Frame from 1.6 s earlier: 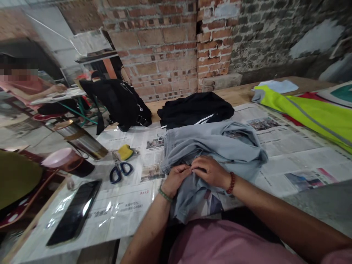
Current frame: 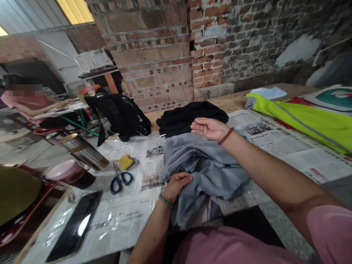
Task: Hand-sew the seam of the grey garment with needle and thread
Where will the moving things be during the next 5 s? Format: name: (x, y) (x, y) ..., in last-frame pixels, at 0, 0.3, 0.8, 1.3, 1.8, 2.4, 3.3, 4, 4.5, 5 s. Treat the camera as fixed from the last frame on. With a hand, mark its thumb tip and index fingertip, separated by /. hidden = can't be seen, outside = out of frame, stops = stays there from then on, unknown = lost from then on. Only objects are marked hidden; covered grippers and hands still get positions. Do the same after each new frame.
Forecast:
grey garment: (206, 169) (206, 169) (209, 167) (210, 164) (212, 159) (211, 161) (205, 160) stops
sewing needle with thread: (195, 121) (194, 118) (192, 167) (212, 147) (217, 151) (215, 154) (236, 141) (207, 183) (200, 175) (200, 174)
left hand: (193, 178)/(193, 180) (193, 178)/(193, 180) (196, 183)/(198, 181) (197, 185)/(198, 183) (177, 174)/(181, 173) (191, 177)/(189, 176) (199, 173)/(198, 176) (196, 173)/(196, 172) (196, 174)/(196, 172) (197, 175)/(199, 175)
right hand: (197, 122)/(197, 120) (196, 118)/(196, 116) (193, 168)/(193, 170) (213, 150)/(213, 153) (217, 152)/(215, 153) (216, 156)/(213, 155) (238, 142)/(237, 141) (208, 183)/(210, 189) (201, 177)/(202, 184) (202, 176)/(202, 183)

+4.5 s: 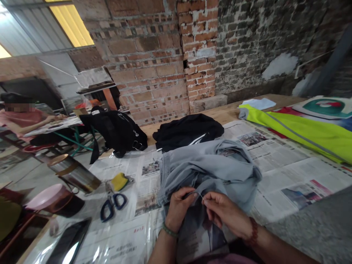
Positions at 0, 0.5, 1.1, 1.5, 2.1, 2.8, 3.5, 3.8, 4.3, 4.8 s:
grey garment: (207, 179) (207, 180) (207, 179) (208, 179) (207, 180) (207, 181) (207, 184) stops
sewing needle with thread: (201, 196) (200, 195) (200, 192) (199, 189) (199, 191) (200, 176) (203, 149) (206, 134) (211, 126) (201, 141)
left hand: (196, 195)/(197, 192) (197, 196)/(199, 195) (196, 195)/(200, 195) (194, 194)/(198, 193) (198, 197)/(199, 190) (197, 192)/(198, 197) (193, 194)/(192, 203) (192, 195)/(192, 199) (193, 195)/(196, 189) (192, 193)/(195, 196)
right hand: (202, 199)/(203, 206) (202, 198)/(204, 205) (211, 189)/(208, 190) (209, 178)/(202, 173) (200, 187)/(200, 190) (200, 175)/(202, 178) (203, 150)/(204, 149) (207, 134)/(209, 134) (212, 126)/(213, 126) (203, 144)/(202, 143)

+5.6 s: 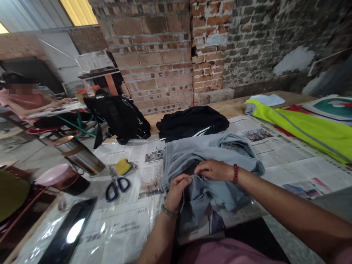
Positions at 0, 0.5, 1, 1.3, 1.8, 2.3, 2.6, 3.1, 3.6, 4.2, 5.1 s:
grey garment: (209, 173) (209, 174) (209, 173) (209, 174) (209, 173) (210, 173) (210, 173) (210, 174) (210, 175) (210, 176) (217, 179)
sewing needle with thread: (194, 175) (193, 176) (196, 178) (196, 177) (193, 175) (193, 170) (194, 175) (195, 170) (204, 130) (208, 154) (227, 164)
left hand: (192, 180)/(193, 182) (195, 180)/(195, 183) (199, 182)/(201, 185) (198, 181)/(200, 183) (195, 177)/(196, 180) (191, 175)/(190, 181) (193, 176)/(192, 180) (195, 178)/(195, 180) (193, 178)/(192, 182) (194, 181)/(192, 184) (181, 196)/(189, 195)
right hand: (201, 174)/(195, 179) (200, 173)/(194, 179) (194, 173)/(190, 172) (195, 173)/(190, 172) (195, 173)/(186, 172) (202, 165)/(194, 164) (198, 179)/(192, 174) (197, 164)/(198, 168) (205, 130)/(206, 132) (207, 156)/(207, 158) (228, 165)/(226, 169)

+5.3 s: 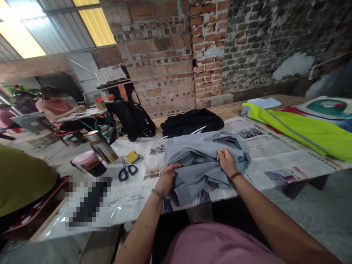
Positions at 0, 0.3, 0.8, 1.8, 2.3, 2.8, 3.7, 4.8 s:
sewing needle with thread: (218, 152) (221, 152) (224, 150) (229, 174) (226, 173) (225, 171) (222, 168) (219, 161)
left hand: (176, 176)/(182, 166) (186, 173)/(186, 166) (188, 174)/(189, 176) (163, 241)/(164, 240) (157, 238)/(156, 242) outside unknown
right hand: (219, 151)/(218, 154) (223, 151)/(221, 153) (225, 148)/(224, 149) (231, 174)/(230, 173) (227, 174)/(227, 172) (227, 173)/(226, 172) (224, 170)/(222, 170) (220, 161)/(218, 162)

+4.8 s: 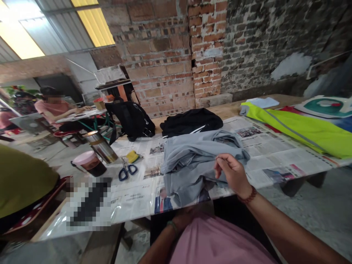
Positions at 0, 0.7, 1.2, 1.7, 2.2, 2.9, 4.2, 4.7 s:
sewing needle with thread: (217, 159) (212, 156) (214, 145) (219, 142) (221, 145) (188, 180) (188, 170) (190, 175)
left hand: (200, 210)/(200, 212) (193, 220)/(203, 225) (185, 187)/(189, 190) (190, 176)/(189, 178) (184, 177)/(185, 177) (184, 176)/(184, 177) (185, 179)/(189, 178) (187, 178)/(192, 178)
right hand: (218, 160)/(216, 161) (214, 157)/(211, 157) (216, 147)/(213, 148) (221, 143)/(219, 143) (219, 150)/(218, 150) (190, 180)/(189, 185) (190, 166)/(185, 166) (191, 174)/(190, 177)

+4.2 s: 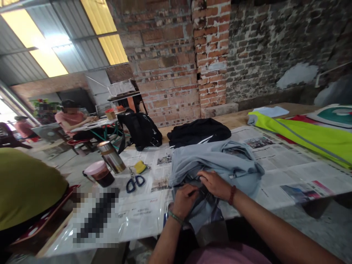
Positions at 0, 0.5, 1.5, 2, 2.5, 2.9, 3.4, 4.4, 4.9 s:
sewing needle with thread: (199, 182) (202, 187) (208, 179) (210, 173) (218, 147) (224, 131) (200, 174) (201, 177) (198, 177)
left hand: (197, 191)/(201, 191) (199, 191)/(203, 190) (194, 184)/(199, 180) (203, 186)/(202, 185) (198, 182)/(199, 182) (199, 183)/(198, 182) (199, 184)/(199, 183) stops
right hand: (202, 178)/(196, 177) (203, 187)/(202, 190) (209, 176)/(210, 179) (212, 169)/(214, 172) (217, 146)/(219, 147) (224, 134)/(224, 134) (205, 172)/(200, 175) (202, 174)/(197, 171) (200, 177)/(192, 173)

